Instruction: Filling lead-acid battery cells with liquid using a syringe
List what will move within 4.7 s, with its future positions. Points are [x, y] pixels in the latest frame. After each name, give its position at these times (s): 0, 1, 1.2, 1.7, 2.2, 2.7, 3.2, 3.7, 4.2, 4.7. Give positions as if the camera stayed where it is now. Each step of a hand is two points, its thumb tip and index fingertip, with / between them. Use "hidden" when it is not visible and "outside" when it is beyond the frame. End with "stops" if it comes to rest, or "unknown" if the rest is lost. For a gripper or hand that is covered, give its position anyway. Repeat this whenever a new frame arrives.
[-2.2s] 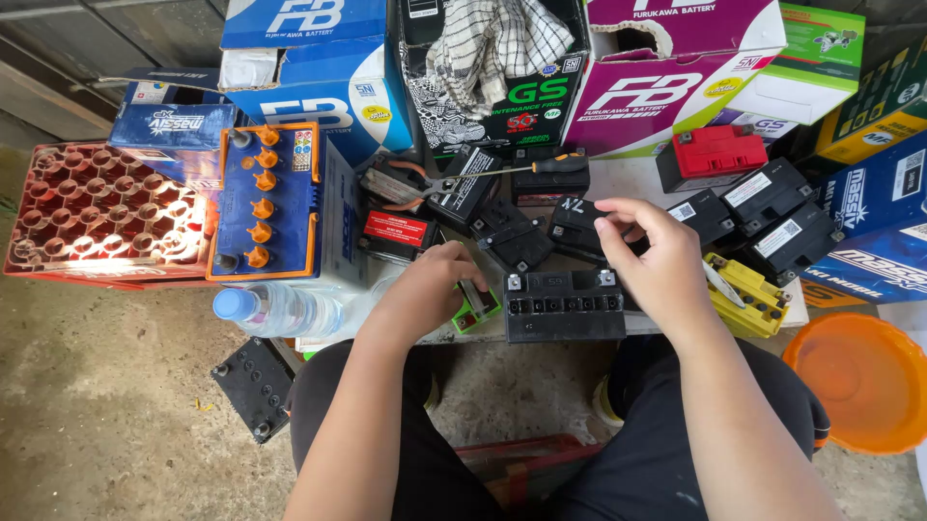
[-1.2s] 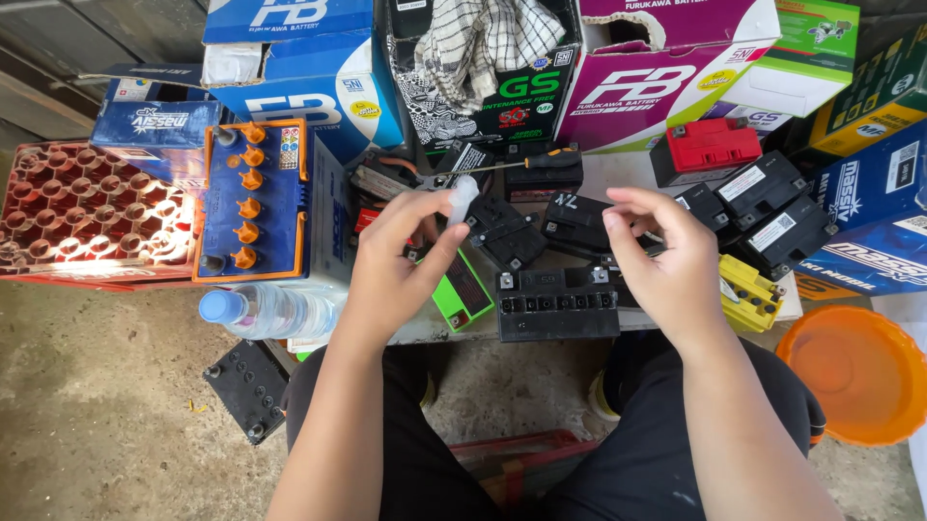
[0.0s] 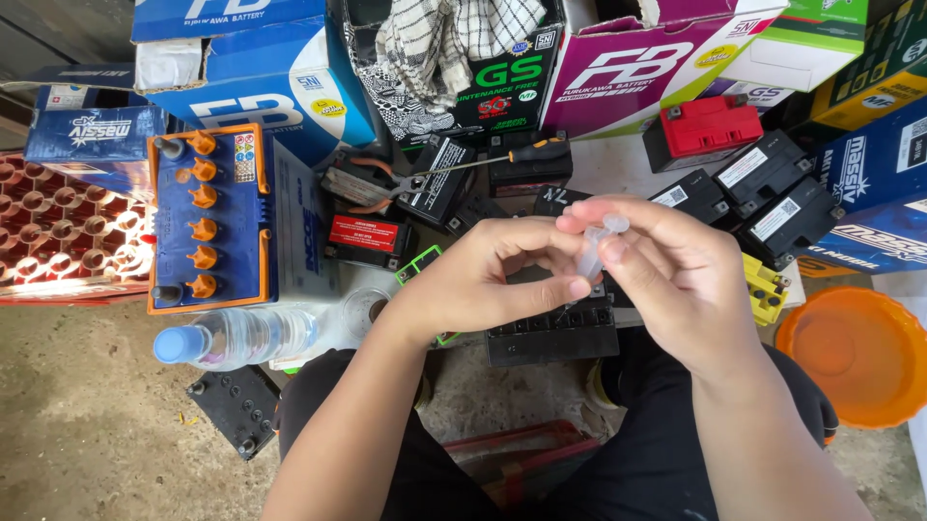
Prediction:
clear plastic syringe with needle: [591, 255] [586, 257] [586, 257] [586, 254] [589, 250] [590, 248] [591, 244] [602, 249] [523, 355] [326, 334]
left hand: [582, 291]/[603, 268] [579, 284]/[609, 273] [581, 286]/[606, 281] [580, 279]/[607, 274] [584, 279]/[615, 259] [583, 279]/[616, 261] [582, 278]/[614, 263] [584, 291]/[619, 269] [500, 384]/[532, 347] [374, 335]/[359, 329]
right hand: [605, 243]/[580, 214] [589, 235]/[576, 223] [590, 232]/[576, 222] [590, 221]/[578, 214] [604, 198]/[590, 194] [608, 185]/[594, 181] [619, 161]/[605, 154] [644, 173]/[629, 156] [613, 360]/[591, 302] [319, 338]/[316, 323]

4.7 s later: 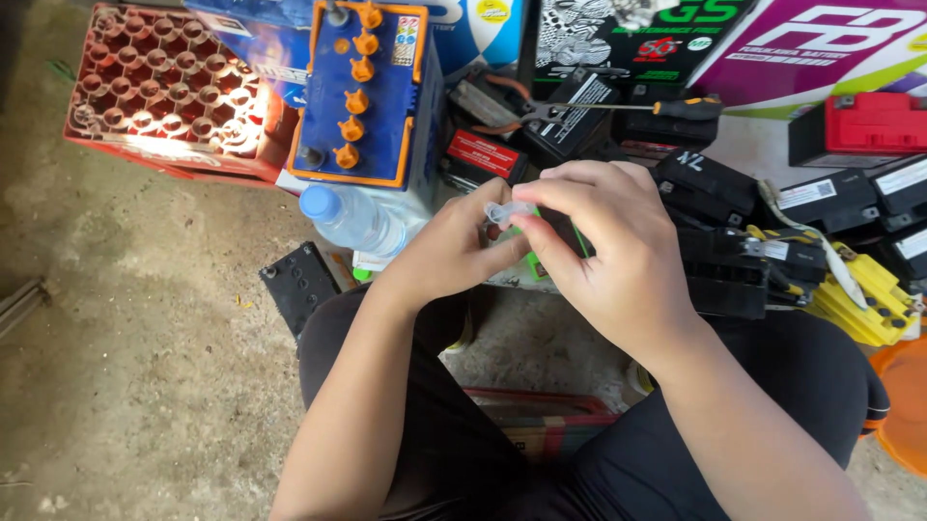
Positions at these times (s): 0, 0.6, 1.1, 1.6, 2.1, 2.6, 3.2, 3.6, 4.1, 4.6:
clear plastic syringe with needle: [500, 217] [470, 213] [472, 210] [476, 211] [471, 186] [461, 180] [546, 150] [784, 124] [814, 131] [819, 129]
left hand: [526, 237]/[513, 227] [505, 217]/[474, 226] [501, 217]/[470, 223] [497, 220]/[472, 224] [506, 190]/[468, 200] [497, 177]/[460, 194] [569, 172]/[611, 119] [816, 138]/[872, 115] [830, 151]/[865, 156] [832, 156]/[860, 155]
right hand: [515, 211]/[523, 194] [535, 213]/[471, 190] [532, 221]/[476, 195] [526, 227]/[482, 200] [548, 217]/[499, 183] [587, 181]/[551, 153] [695, 178]/[680, 141] [866, 160]/[864, 98] [897, 143]/[875, 111] [886, 141]/[859, 118]

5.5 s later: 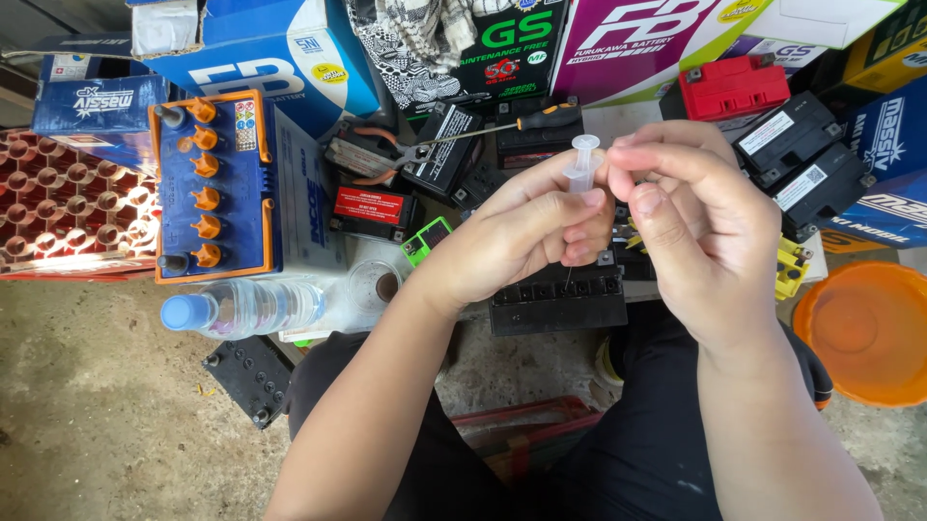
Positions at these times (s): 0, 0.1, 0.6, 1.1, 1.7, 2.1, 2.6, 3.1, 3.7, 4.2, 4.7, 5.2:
clear plastic syringe with needle: [581, 177] [581, 175] [577, 184] [591, 221] [605, 241] [592, 259] [587, 276] [588, 268] [590, 252] [588, 247] stops
left hand: [601, 201]/[612, 206] [601, 199]/[612, 202] [597, 206]/[610, 212] [604, 244]/[594, 274] [594, 271]/[623, 261] [578, 292]/[608, 276] [571, 302]/[601, 291] [576, 297]/[601, 284] [582, 285]/[611, 277] [580, 286]/[615, 264] stops
right hand: [640, 188]/[619, 161] [636, 191]/[619, 158] [635, 198]/[614, 164] [589, 217]/[556, 169] [611, 240]/[592, 205] [596, 263]/[585, 237] [589, 282]/[578, 263] [589, 275]/[576, 255] [591, 246]/[589, 233] [591, 236]/[591, 219] [591, 226]/[596, 215] [592, 215]/[597, 205]

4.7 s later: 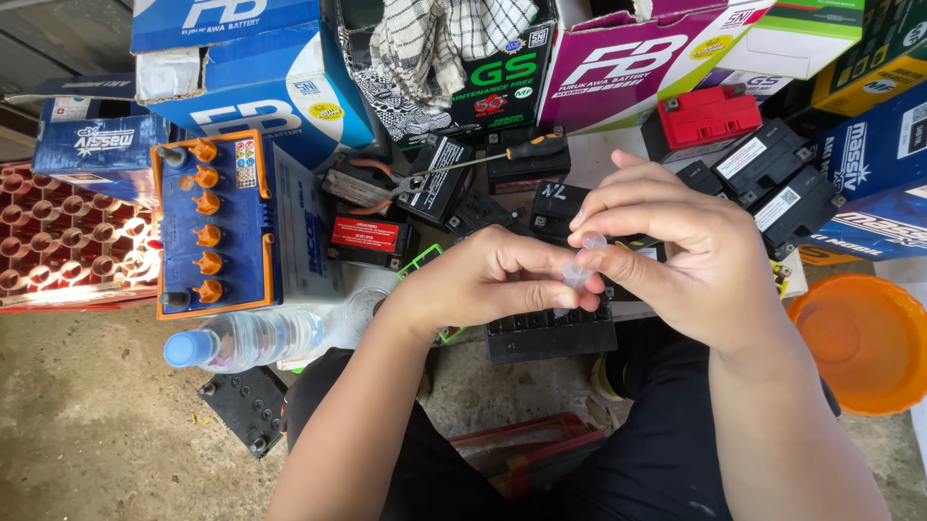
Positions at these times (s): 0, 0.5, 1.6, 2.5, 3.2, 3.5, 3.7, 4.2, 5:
clear plastic syringe with needle: [577, 271] [580, 267] [582, 261] [584, 255] stops
right hand: [579, 252]/[583, 241] [579, 242]/[584, 233] [586, 220]/[590, 205] [595, 197]/[596, 179] [600, 189]/[598, 176] [599, 188]/[599, 177] [600, 188]/[601, 176] [604, 192]/[607, 176] [605, 194]/[613, 183]

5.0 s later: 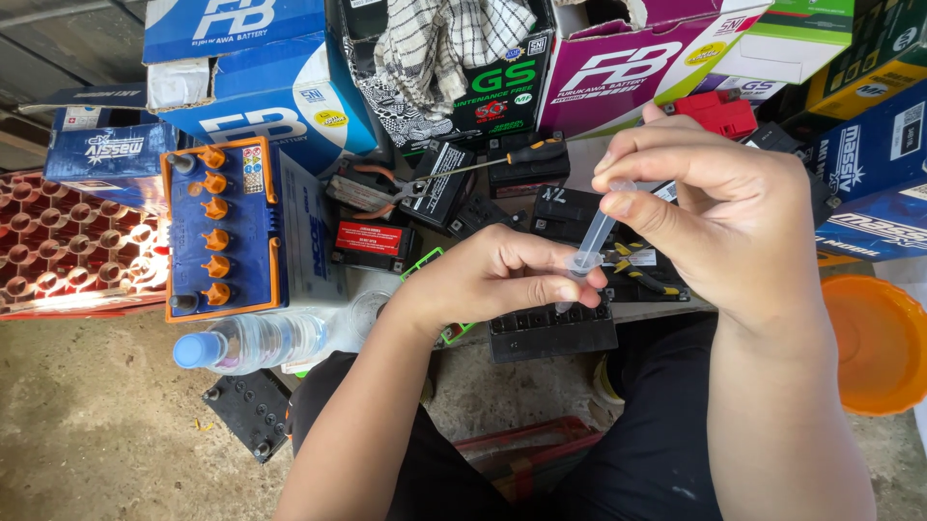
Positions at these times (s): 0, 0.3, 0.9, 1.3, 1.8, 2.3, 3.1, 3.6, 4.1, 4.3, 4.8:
clear plastic syringe with needle: [587, 256] [587, 257] [592, 285] [534, 476] [376, 441] [367, 418] [371, 407] [372, 404] [370, 410] [368, 419] [558, 385]
left hand: [573, 296]/[603, 282] [575, 296]/[605, 282] [578, 320]/[613, 296] [518, 475]/[557, 425] [363, 428]/[400, 392] [347, 406]/[380, 382] [355, 391]/[387, 382] [355, 388]/[386, 383] [350, 389]/[387, 385] [350, 398]/[388, 427] outside
right hand: [601, 195]/[609, 185] [603, 195]/[612, 184] [598, 267]/[600, 244] outside/[534, 475] [390, 512]/[378, 504] [386, 466]/[366, 419] [376, 447]/[361, 419] [375, 435]/[366, 411] [371, 456]/[358, 414] [372, 435]/[357, 425] [620, 401]/[588, 350]

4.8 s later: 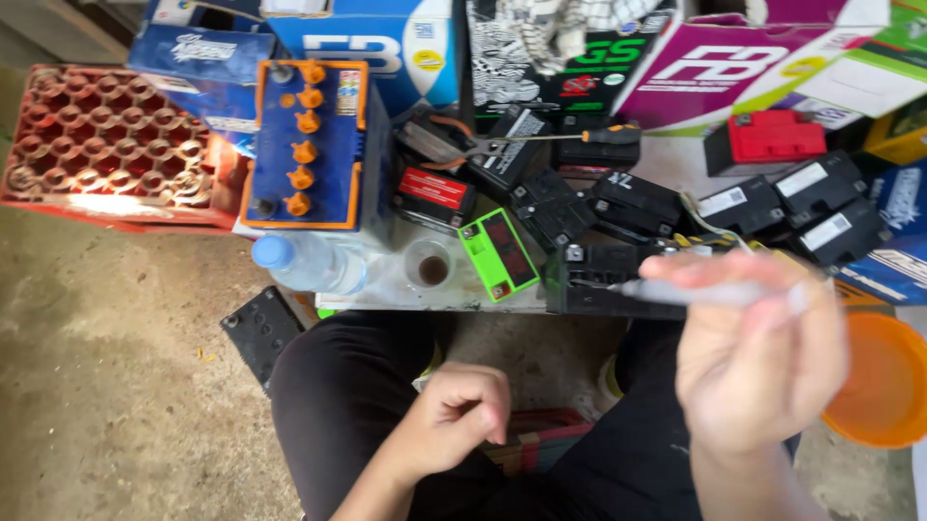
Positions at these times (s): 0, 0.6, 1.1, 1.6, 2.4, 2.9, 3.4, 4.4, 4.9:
clear plastic syringe with needle: [702, 294] [733, 200] [736, 199] [695, 216] [689, 225] [688, 218] [693, 218] [693, 212] [693, 210]
left hand: [496, 414]/[497, 440] [600, 157]/[590, 202] [638, 139]/[636, 187] [641, 138]/[639, 185] [660, 207]/[687, 194] [676, 247]/[702, 239] [682, 244]/[699, 246] [683, 241]/[701, 238] [680, 242]/[702, 235]
right hand: [781, 302]/[737, 266] [791, 164]/[736, 154] [792, 172]/[739, 163] [712, 201]/[678, 193] [696, 215]/[670, 195] [691, 216]/[678, 196] [699, 204]/[690, 186] [705, 185]/[692, 177] [708, 180]/[697, 168]

